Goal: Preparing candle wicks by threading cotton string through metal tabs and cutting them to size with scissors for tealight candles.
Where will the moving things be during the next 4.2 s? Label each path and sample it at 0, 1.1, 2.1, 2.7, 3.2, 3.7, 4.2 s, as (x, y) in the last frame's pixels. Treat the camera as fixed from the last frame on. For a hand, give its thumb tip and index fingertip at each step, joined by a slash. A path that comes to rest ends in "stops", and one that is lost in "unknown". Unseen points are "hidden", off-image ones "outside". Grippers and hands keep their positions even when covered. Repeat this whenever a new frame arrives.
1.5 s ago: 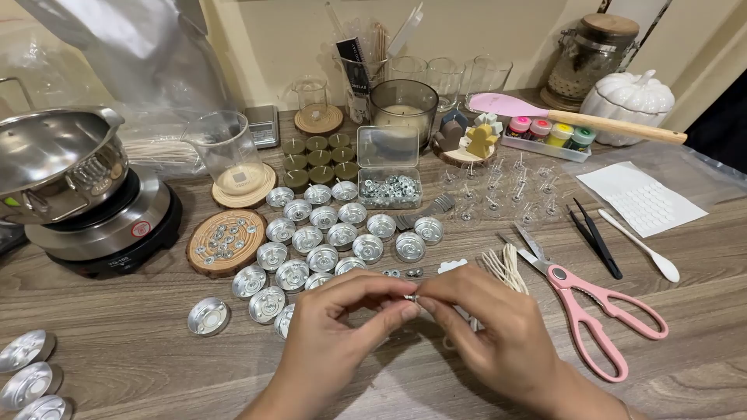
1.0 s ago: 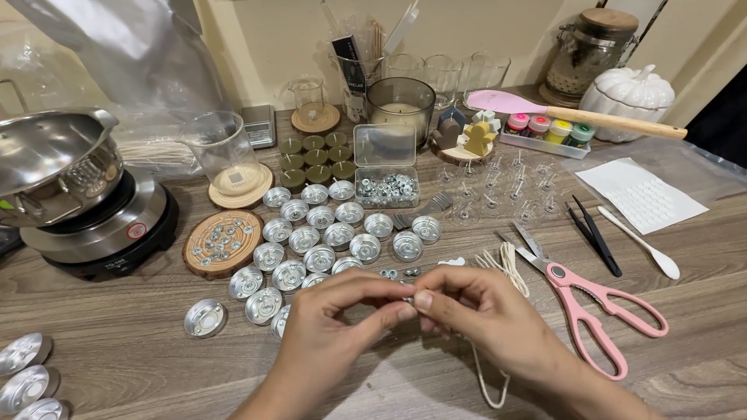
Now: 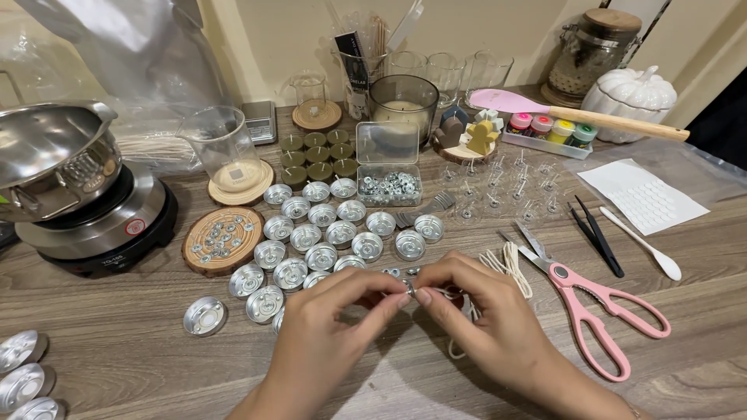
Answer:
white cotton wick string: (479, 301) (494, 279) (454, 311) (451, 314) (453, 308) (464, 302) (461, 305)
left hand: (401, 304)/(400, 285) (396, 310)/(396, 309) (389, 311)/(385, 299) (399, 311)/(393, 294) (400, 321)/(392, 282) (392, 306)/(394, 288) (390, 307)/(396, 287)
right hand: (423, 300)/(416, 289) (412, 314)/(410, 291) (409, 312)/(402, 289) (407, 310)/(411, 290) (420, 308)/(415, 282) (424, 302)/(419, 279) (419, 308)/(410, 285)

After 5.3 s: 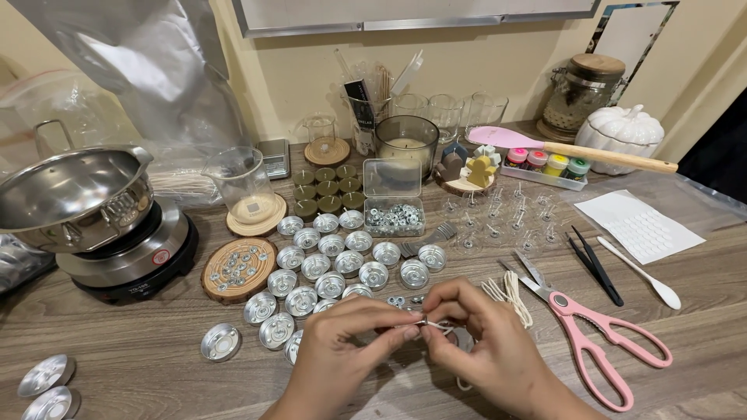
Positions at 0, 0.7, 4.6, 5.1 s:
pink-handled scissors: (574, 317) (574, 317) hidden (454, 346)
white cotton wick string: (467, 329) (470, 327) (488, 323) (489, 321)
small metal wick tab: (421, 323) (420, 321) (397, 312) (367, 303)
left hand: (408, 334)/(414, 317) (407, 331)/(411, 315) (403, 317)/(406, 303) (371, 305)/(369, 293)

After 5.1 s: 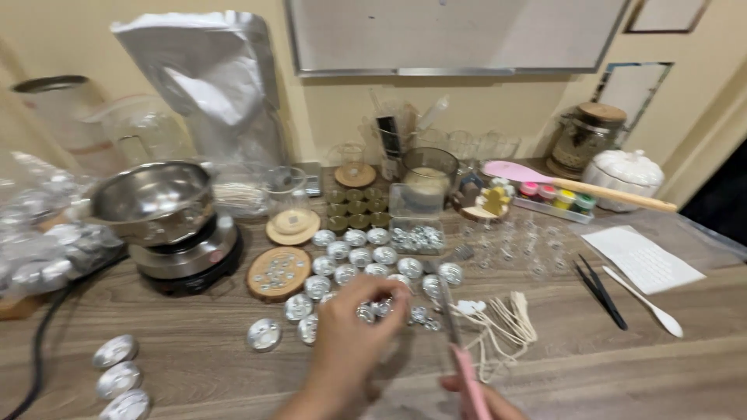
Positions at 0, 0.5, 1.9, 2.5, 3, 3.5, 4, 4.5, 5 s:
pink-handled scissors: (460, 359) (415, 381) (595, 333) (588, 324) stops
white cotton wick string: (500, 330) (500, 330) (500, 330) (496, 329) (465, 338) (454, 328) (467, 333) (502, 346) (487, 361)
small metal wick tab: (394, 296) (275, 250) hidden hidden hidden hidden hidden hidden hidden
small metal wick tab: hidden hidden hidden (445, 312) (428, 296) (429, 297) (433, 305) (428, 299) (440, 303)
left hand: (398, 298)/(396, 288) (277, 257)/(274, 251) (440, 328)/(438, 319) (434, 324)/(433, 312) (421, 307)/(421, 295) (422, 308)/(421, 295) (431, 313)/(429, 301) stops
right hand: (478, 393)/(467, 381) (449, 398)/(443, 369) (594, 367)/(614, 333) (574, 285)/(574, 272) (440, 309)/(430, 293) (447, 299)/(438, 303) (455, 290)/(448, 293) (491, 275)/(483, 282) (450, 306)/(446, 313)

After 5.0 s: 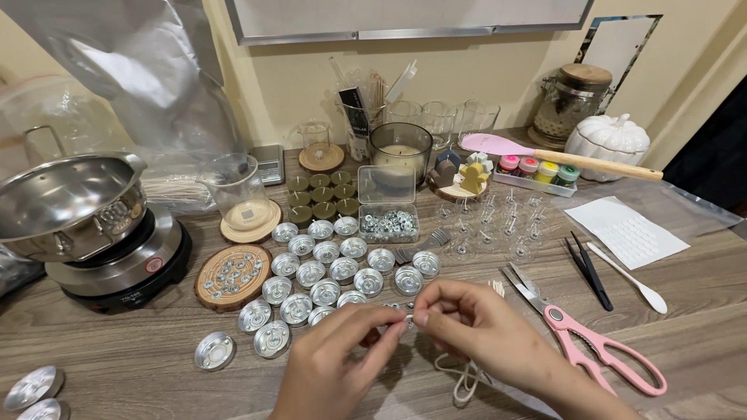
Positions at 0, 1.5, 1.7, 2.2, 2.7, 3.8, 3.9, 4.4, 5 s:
white cotton wick string: (467, 371) (463, 366) (458, 359) (466, 333) (460, 337) (452, 345) (451, 344) (454, 343) (452, 361)
left hand: (397, 333)/(398, 313) (394, 326)/(394, 315) (394, 330)/(398, 312) (392, 333)/(395, 313) (397, 326)/(391, 299) (396, 326)/(398, 303) (396, 328)/(398, 304) (392, 321)/(396, 300) (389, 325)/(394, 317)
right hand: (420, 320)/(416, 326) (420, 314)/(416, 308) (418, 315)/(418, 308) (414, 325)/(415, 309) (416, 324)/(412, 314) (414, 323)/(406, 313) (413, 323)/(405, 313) (414, 323)/(406, 307) (409, 332)/(403, 304)

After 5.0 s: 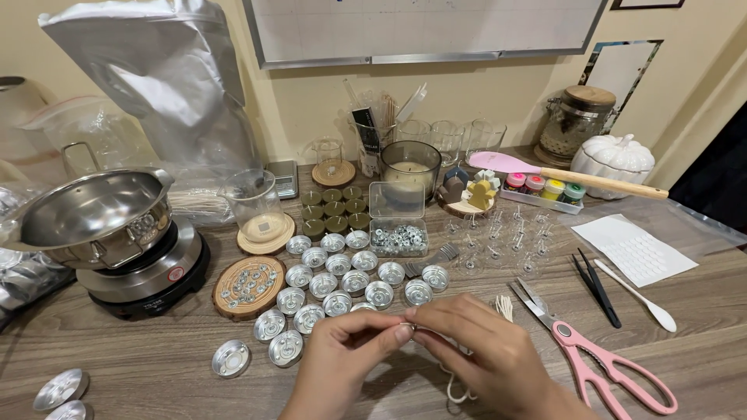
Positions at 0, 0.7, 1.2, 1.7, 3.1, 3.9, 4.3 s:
pink-handled scissors: (577, 346) (577, 346) (577, 346) (577, 346) (577, 346) (515, 370) (424, 366)
white cotton wick string: (462, 367) (464, 347) (469, 339) (467, 342) (468, 356) (469, 340) (472, 331)
small metal wick tab: (412, 327) (423, 334) (429, 324) (416, 326) (413, 335) (386, 305) (364, 299)
left hand: (401, 334)/(405, 326) (408, 343)/(407, 337) (411, 347)/(411, 312) (404, 341)/(408, 316) (402, 344)/(406, 327) (382, 319)/(382, 302) (361, 310)/(362, 298)
right hand: (421, 339)/(416, 312) (425, 343)/(422, 321) (434, 337)/(427, 316) (431, 342)/(426, 317) (470, 336)/(467, 305) (524, 419)/(503, 354) (431, 410)/(425, 400)

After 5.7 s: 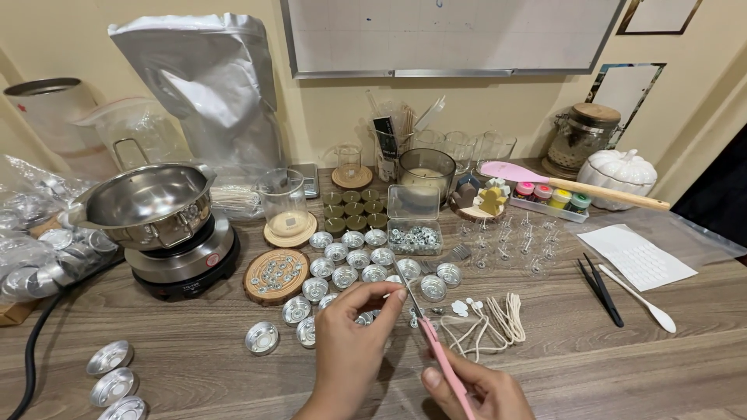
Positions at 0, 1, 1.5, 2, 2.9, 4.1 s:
pink-handled scissors: (433, 339) (579, 334) (576, 339) (579, 345) (592, 345) (592, 345)
white cotton wick string: (484, 327) (473, 330) (473, 330) (473, 330) (467, 349) (485, 360)
small metal wick tab: (402, 288) (265, 251) hidden hidden hidden hidden
small metal wick tab: hidden hidden hidden hidden (452, 328) (436, 313)
left hand: (401, 297)/(402, 286) (261, 255)/(262, 251) (266, 258)/(268, 231) (406, 320)/(403, 297) (447, 339)/(448, 325) (428, 318)/(430, 304)
right hand: (424, 371)/(435, 345) (623, 359)/(618, 328) (608, 377)/(601, 337) (591, 384)/(608, 346) (455, 338)/(453, 325) (443, 318)/(437, 322)

